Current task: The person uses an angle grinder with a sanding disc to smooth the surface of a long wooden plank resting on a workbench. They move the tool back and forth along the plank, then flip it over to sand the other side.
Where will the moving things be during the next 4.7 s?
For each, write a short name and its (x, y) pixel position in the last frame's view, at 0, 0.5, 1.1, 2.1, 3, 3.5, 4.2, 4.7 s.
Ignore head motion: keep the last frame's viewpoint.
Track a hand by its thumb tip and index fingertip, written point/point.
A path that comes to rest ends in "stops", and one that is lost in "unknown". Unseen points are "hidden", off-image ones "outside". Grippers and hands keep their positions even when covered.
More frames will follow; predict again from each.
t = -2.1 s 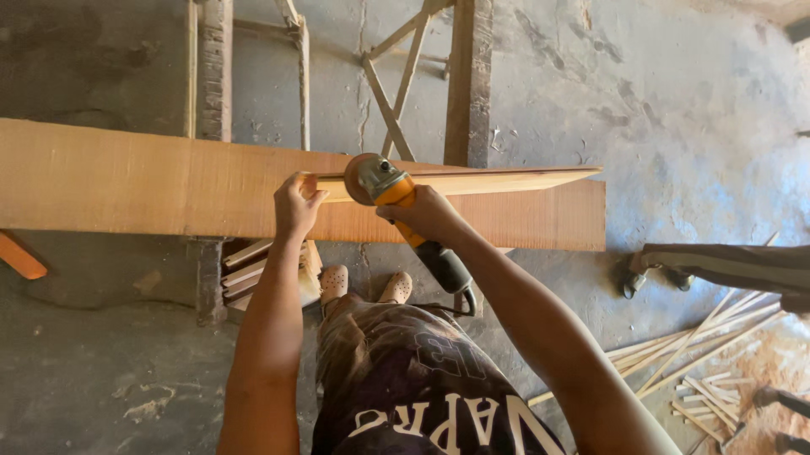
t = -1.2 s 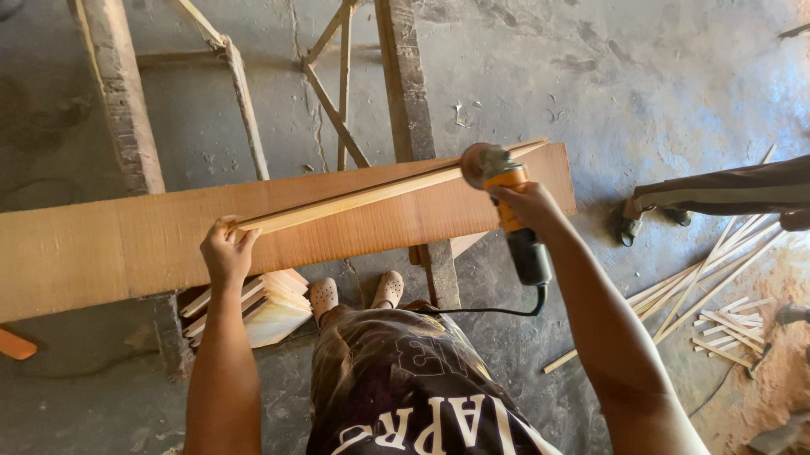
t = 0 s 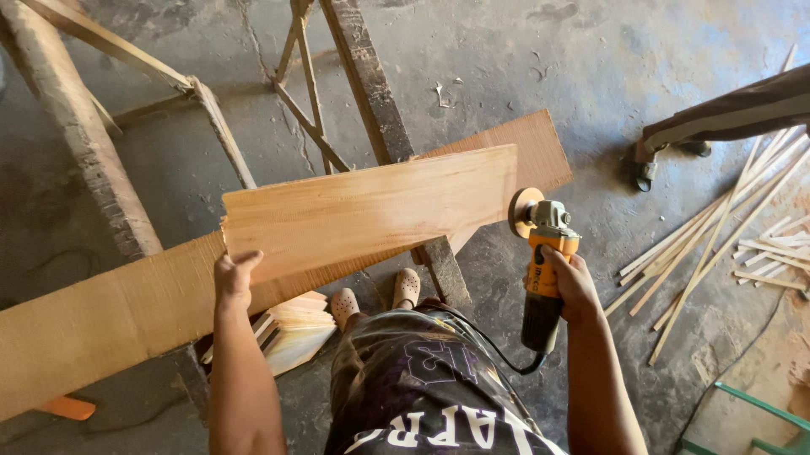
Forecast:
orange and black angle grinder: (545, 265) (547, 265) (553, 269) (532, 247) (388, 247) (458, 224) (552, 193) (513, 194)
short pale wooden plank with a jagged end: (376, 212) (378, 217) (396, 228) (385, 211) (374, 207) (378, 208) (377, 215) (367, 217)
left hand: (260, 257)/(257, 251) (274, 271)/(260, 269) (365, 248)/(344, 199) (350, 220)/(353, 213) (255, 258)/(244, 251) (256, 257)/(245, 251) (255, 265)/(245, 258) (252, 266)/(242, 260)
right hand: (547, 248)/(538, 249) (547, 251)/(538, 254) (550, 255)/(543, 259) (527, 238)/(522, 235) (362, 252)/(382, 244) (436, 220)/(450, 226) (535, 177)/(542, 186) (494, 184)/(501, 191)

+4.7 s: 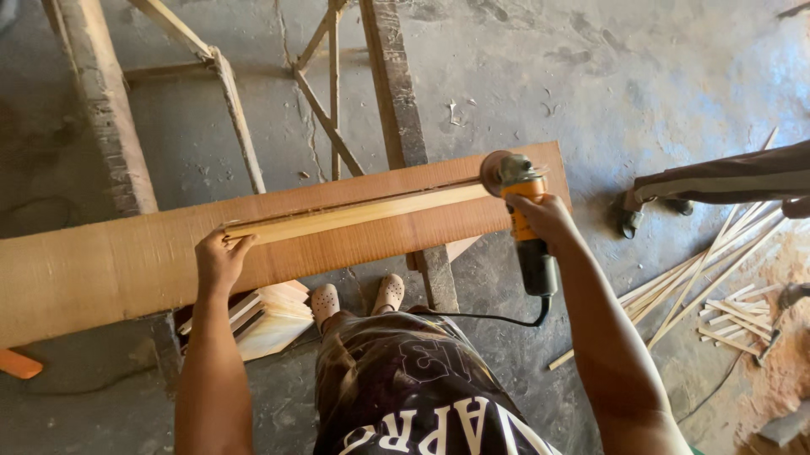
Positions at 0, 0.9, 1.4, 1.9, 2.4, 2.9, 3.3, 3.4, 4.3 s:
orange and black angle grinder: (525, 212) (333, 233) (290, 239) (418, 232) (533, 220) (550, 263) (526, 266) (519, 263) (461, 256)
short pale wooden plank with a jagged end: (377, 209) (393, 203) (387, 204) (395, 199) (393, 203) (379, 195) (394, 221) (401, 223) (390, 212)
left hand: (254, 235)/(244, 227) (270, 227)/(258, 217) (269, 227)/(261, 217) (275, 224)/(261, 216) (281, 225)/(270, 209) (264, 218)/(264, 217) (285, 207)/(281, 210) (289, 207)/(285, 209) (280, 220)/(272, 221)
right hand: (509, 199)/(514, 207) (308, 237)/(329, 235) (263, 249)/(289, 245) (398, 231)/(413, 235) (524, 202)/(526, 213) (552, 243)/(545, 250) (514, 251)/(512, 258) (510, 254)/(509, 261) (451, 250)/(451, 258)

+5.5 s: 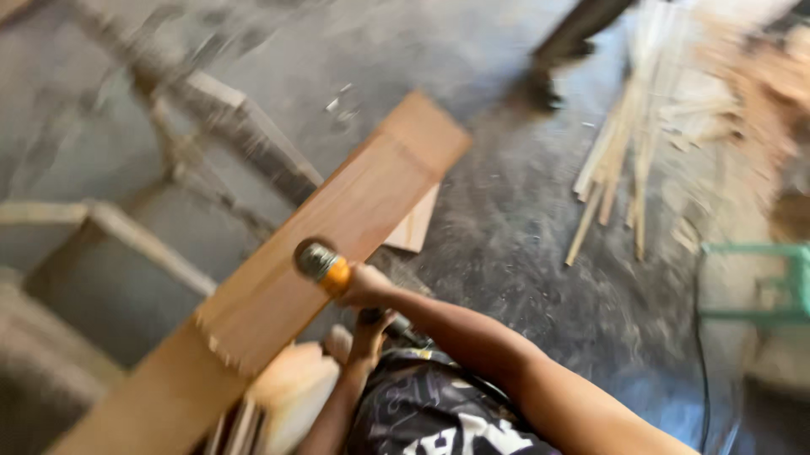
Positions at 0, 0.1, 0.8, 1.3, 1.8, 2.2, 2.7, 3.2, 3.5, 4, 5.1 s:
orange and black angle grinder: (344, 283) (343, 289) (408, 238) (372, 245) (306, 301) (384, 203) (408, 173) (366, 199) (400, 175) (423, 169) (366, 230)
left hand: (391, 316)/(383, 303) (392, 316)/(385, 304) (437, 261)/(441, 262) (366, 261)/(401, 263) (316, 316)/(348, 299) (374, 216)/(409, 222) (401, 185)/(431, 203) (367, 215)/(398, 211) (397, 188)/(430, 194) (417, 183)/(446, 206) (371, 253)/(393, 243)
right hand: (340, 304)/(345, 287) (337, 305)/(341, 285) (402, 254)/(401, 241) (365, 257)/(368, 247) (304, 312)/(304, 295) (372, 214)/(375, 205) (394, 181)/(396, 177) (364, 209)/(363, 199) (391, 187)/(392, 179) (410, 178)/(411, 175) (369, 236)/(368, 224)

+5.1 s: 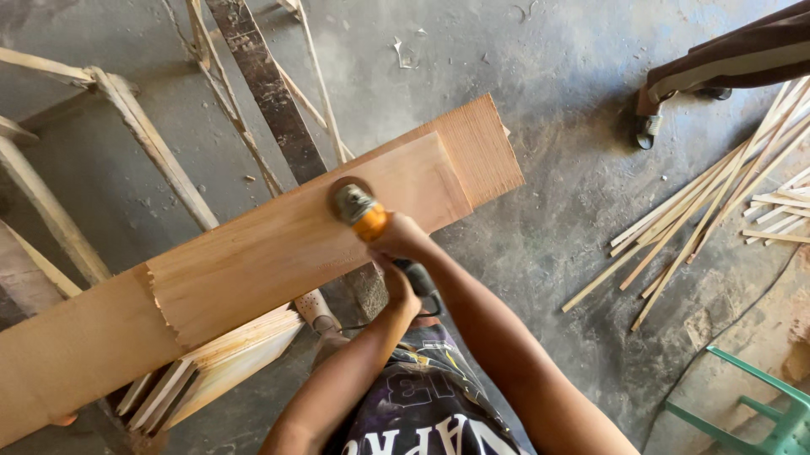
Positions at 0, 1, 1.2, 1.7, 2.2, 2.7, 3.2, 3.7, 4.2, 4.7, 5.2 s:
orange and black angle grinder: (377, 230) (383, 238) (437, 220) (453, 219) (446, 237) (446, 235) (458, 213) (452, 241) (424, 261) (345, 290) (272, 315)
left hand: (373, 254)/(401, 247) (376, 258)/(404, 254) (422, 236)/(451, 245) (437, 233)/(466, 251) (434, 252)/(461, 263) (434, 250)/(461, 269) (444, 224)/(471, 242) (435, 258)/(463, 274) (412, 277)/(442, 290) (333, 311)/(353, 300) (279, 333)/(310, 321)
right hand: (376, 246)/(381, 229) (373, 252)/(380, 233) (420, 231)/(426, 219) (437, 228)/(443, 220) (433, 247)/(439, 233) (436, 245)/(443, 234) (445, 221)/(451, 215) (440, 252)/(446, 238) (409, 274)/(417, 260) (328, 308)/(338, 288) (260, 339)/(270, 308)

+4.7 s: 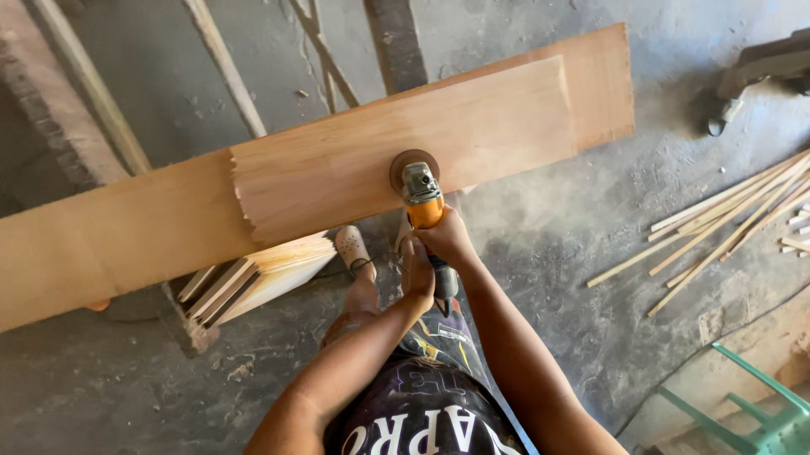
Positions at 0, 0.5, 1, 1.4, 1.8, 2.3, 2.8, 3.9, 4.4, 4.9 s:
orange and black angle grinder: (428, 220) (349, 233) (479, 191) (511, 173) (431, 193) (361, 219) (509, 193) (423, 222) (346, 231) (352, 250)
left hand: (411, 239)/(425, 234) (349, 253)/(376, 248) (464, 209)/(489, 225) (495, 186)/(515, 218) (411, 211)/(446, 229) (360, 240)/(399, 241) (494, 207)/(519, 230) (404, 234)/(431, 245) (333, 253)/(363, 249) (308, 293)/(335, 278)
right hand: (414, 233)/(424, 216) (344, 251)/(353, 223) (469, 209)/(475, 197) (494, 181)/(499, 176) (416, 204)/(422, 193) (356, 238)/(365, 212) (496, 205)/(500, 194) (405, 233)/(412, 221) (334, 248)/(341, 236) (349, 258)/(351, 248)

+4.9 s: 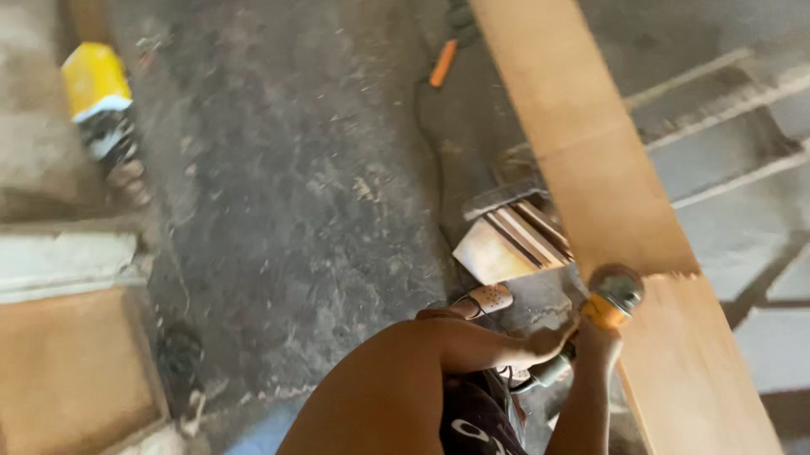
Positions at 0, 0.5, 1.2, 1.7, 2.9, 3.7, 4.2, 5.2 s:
orange and black angle grinder: (595, 322) (638, 362) (636, 334) outside (637, 316) (632, 365) (666, 384) (713, 404)
left hand: (545, 284)/(551, 301) (627, 362)/(606, 368) (617, 337)/(612, 353) outside (609, 307)/(611, 336) (598, 348)/(593, 358) (635, 374)/(610, 372) (693, 389)/(665, 423)
right hand: (575, 314)/(582, 312) (620, 357)/(631, 360) (637, 373)/(648, 374) outside (630, 309)/(641, 310) (630, 359)/(641, 361) (668, 383)/(676, 383) (700, 387)/(706, 393)

